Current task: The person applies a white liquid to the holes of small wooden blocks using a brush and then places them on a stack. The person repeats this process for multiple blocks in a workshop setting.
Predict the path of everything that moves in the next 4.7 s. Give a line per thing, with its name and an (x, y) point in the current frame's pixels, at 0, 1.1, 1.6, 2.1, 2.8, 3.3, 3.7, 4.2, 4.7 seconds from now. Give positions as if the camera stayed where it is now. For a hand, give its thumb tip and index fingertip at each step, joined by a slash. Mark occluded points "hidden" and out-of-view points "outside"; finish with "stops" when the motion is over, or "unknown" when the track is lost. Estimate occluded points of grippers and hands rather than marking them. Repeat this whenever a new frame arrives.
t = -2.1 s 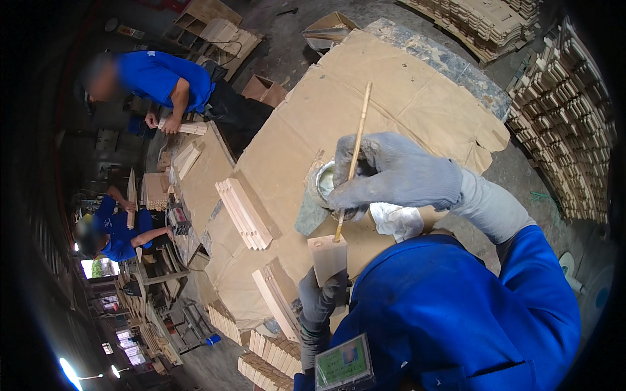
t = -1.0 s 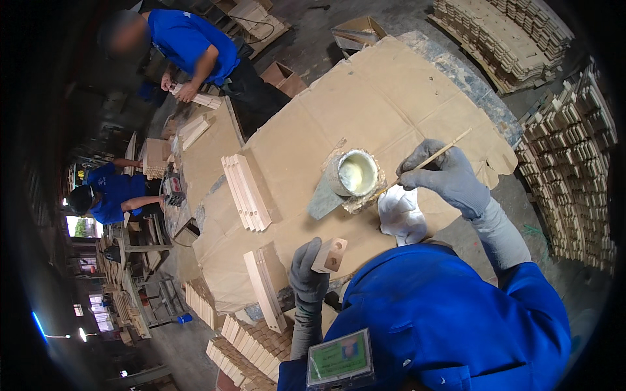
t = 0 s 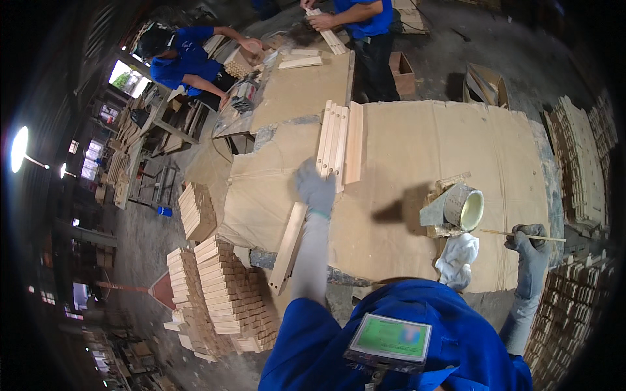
thin wooden glue brush: (518, 235) (507, 230) (499, 232) (481, 263) (477, 268) (508, 220) (525, 216) (519, 214) (524, 217)
wooden block with holes: (287, 247) (374, 230) (430, 233) (424, 232) (429, 229) (416, 257) (427, 269) (429, 270) (432, 272)
left hand: (330, 174)/(309, 159) (385, 240)/(377, 209) (422, 248)/(428, 220) (419, 247)/(420, 218) (420, 244)/(425, 214) (410, 266)/(412, 250) (426, 275)/(426, 263) (428, 278)/(429, 267) (430, 280)/(431, 269)
right hand: (521, 231)/(521, 229) (493, 226)/(494, 222) (485, 230)/(484, 229) (472, 256)/(475, 249) (469, 261)/(467, 257) (511, 211)/(504, 217) (518, 217)/(509, 218) (508, 217)/(501, 221) (517, 215)/(511, 219)

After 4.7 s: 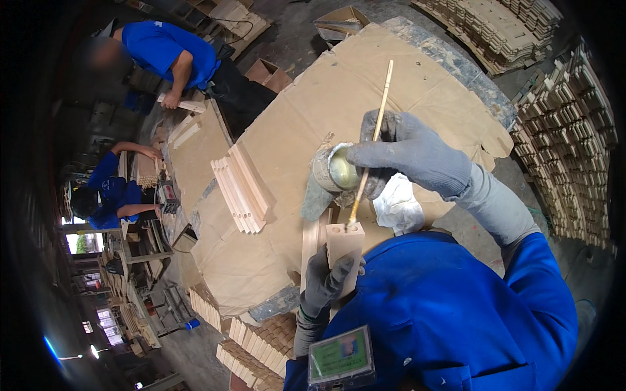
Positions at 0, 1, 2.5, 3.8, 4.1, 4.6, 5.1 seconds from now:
thin wooden glue brush: (373, 144) (355, 155) (413, 132) (400, 200) (394, 173) (384, 138) (374, 158)
wooden block with holes: (344, 252) (339, 249) (266, 177) stops
wooden block with holes: (310, 239) (310, 239) (301, 240) (321, 217) (301, 227) (328, 245) (340, 247)
left hand: (347, 261)/(354, 245) (344, 255)/(347, 241) (316, 237)/(304, 238) (338, 236)/(317, 212) (318, 239)/(299, 218) (336, 255)/(334, 240) (346, 257)/(344, 244)
right hand: (353, 155)/(362, 158) (337, 163)/(350, 164) (405, 130)/(404, 130) (378, 202)/(379, 194) (389, 176)/(388, 171) (369, 139)/(372, 147) (352, 184)/(357, 181)

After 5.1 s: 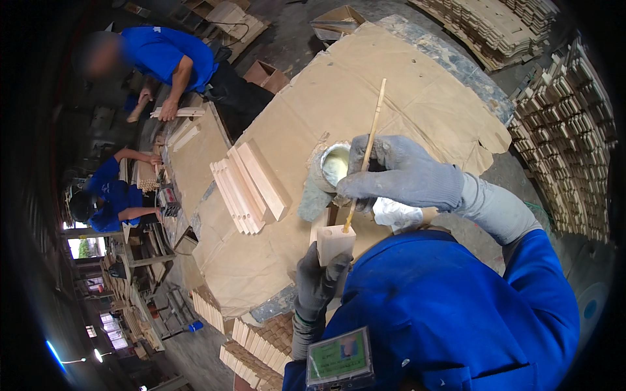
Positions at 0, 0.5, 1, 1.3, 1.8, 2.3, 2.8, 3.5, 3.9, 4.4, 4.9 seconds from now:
thin wooden glue brush: (366, 156) (368, 153) (355, 158) (358, 153) (393, 161) (394, 149) (396, 153) (405, 134) (412, 136) (387, 154) (384, 175)
wooden block with holes: (335, 246) (335, 247) (342, 248) (342, 247) (305, 247) (312, 234) (312, 236) (262, 209) (251, 188) stops
wooden block with holes: (318, 225) (318, 225) (318, 225) (318, 225) (318, 225) (318, 225) (318, 225) (318, 225) (318, 225) (267, 237) (311, 200)
left hand: (342, 256)/(341, 243) (343, 257)/(341, 244) (350, 254)/(349, 243) (349, 255)/(349, 243) (318, 247)/(308, 232) (329, 237)/(315, 227) (330, 235)/(316, 224) (275, 203)/(257, 200) (305, 206)/(292, 201) (271, 247)/(284, 236) (336, 234)/(328, 222)
right hand: (344, 183)/(350, 179) (344, 182)/(351, 176) (338, 180)/(340, 176) (342, 182)/(342, 175) (369, 168)/(374, 166) (378, 163)/(375, 159) (382, 162)/(384, 158) (399, 129)/(400, 131) (406, 134)/(407, 134) (365, 164)/(369, 161) (366, 182)/(367, 177)

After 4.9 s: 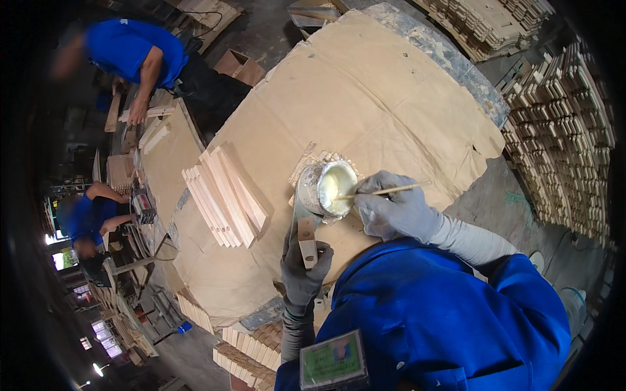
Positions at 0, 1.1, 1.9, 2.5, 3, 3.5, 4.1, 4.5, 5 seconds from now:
thin wooden glue brush: (379, 193) (389, 177) (369, 193) (366, 186) (356, 190) (359, 191) (424, 144) (424, 154) (401, 199)
wooden block with holes: (307, 242) (296, 265) (331, 271) (332, 269) (337, 269) (286, 265) (240, 259) (231, 197) (228, 200)
left hand: (326, 252)/(317, 239) (309, 271)/(287, 245) (340, 276)/(336, 260) (342, 276)/(337, 261) (345, 277)/(342, 265) unknown
right hand: (361, 201)/(361, 193) (381, 174)/(378, 181) (342, 230)/(344, 218) (344, 216)/(344, 206) (337, 224)/(338, 212) (335, 226)/(337, 213) (415, 139)/(415, 137) (415, 148)/(413, 149) (371, 201)/(378, 189)

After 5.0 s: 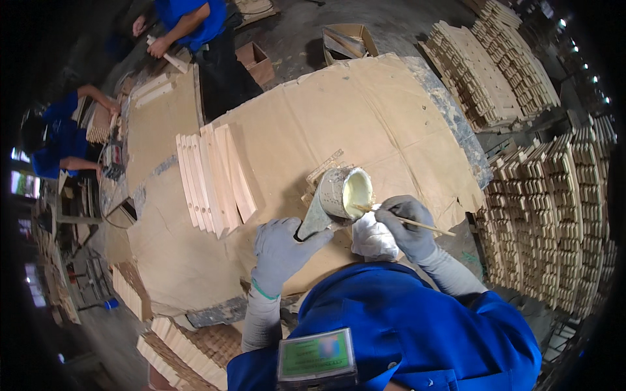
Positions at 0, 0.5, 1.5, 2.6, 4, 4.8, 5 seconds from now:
thin wooden glue brush: (406, 221) (421, 219) (424, 258) (245, 345) hidden (231, 345) (231, 347)
left hand: (323, 235)/(301, 236) (325, 227)/(310, 238) (330, 292)/(295, 274) (293, 370)/(278, 372) outside (236, 383)/(240, 376) (235, 386)/(238, 378)
right hand: (379, 217)/(388, 208) (407, 223)/(408, 222) (396, 263)/(405, 248) (254, 346)/(231, 348) (224, 374)/(226, 374) (220, 340)/(222, 340) (228, 344)/(230, 345)

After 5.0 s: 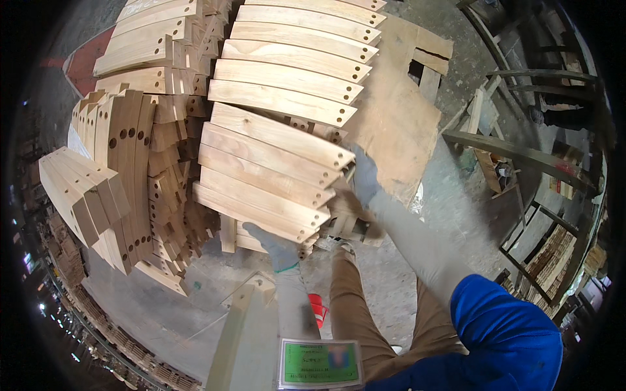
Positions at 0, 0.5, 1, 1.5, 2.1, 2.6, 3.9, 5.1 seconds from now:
thin wooden glue brush: (347, 153) (345, 156) (372, 169) (344, 151) (346, 156) hidden hidden (592, 220)
bundle of wooden slats: (269, 174) (270, 189) (290, 207) (304, 216) (320, 217) (338, 234) (602, 194) (594, 186)
left hand: (246, 226)/(254, 207) (245, 236)/(238, 223) unknown
right hand: (354, 147)/(342, 147) (333, 171)/(325, 173) (353, 185)/(345, 186) (350, 187)/(343, 181) (353, 193)/(352, 185) (379, 203)/(371, 199) (588, 215)/(586, 208) (590, 230)/(585, 223)

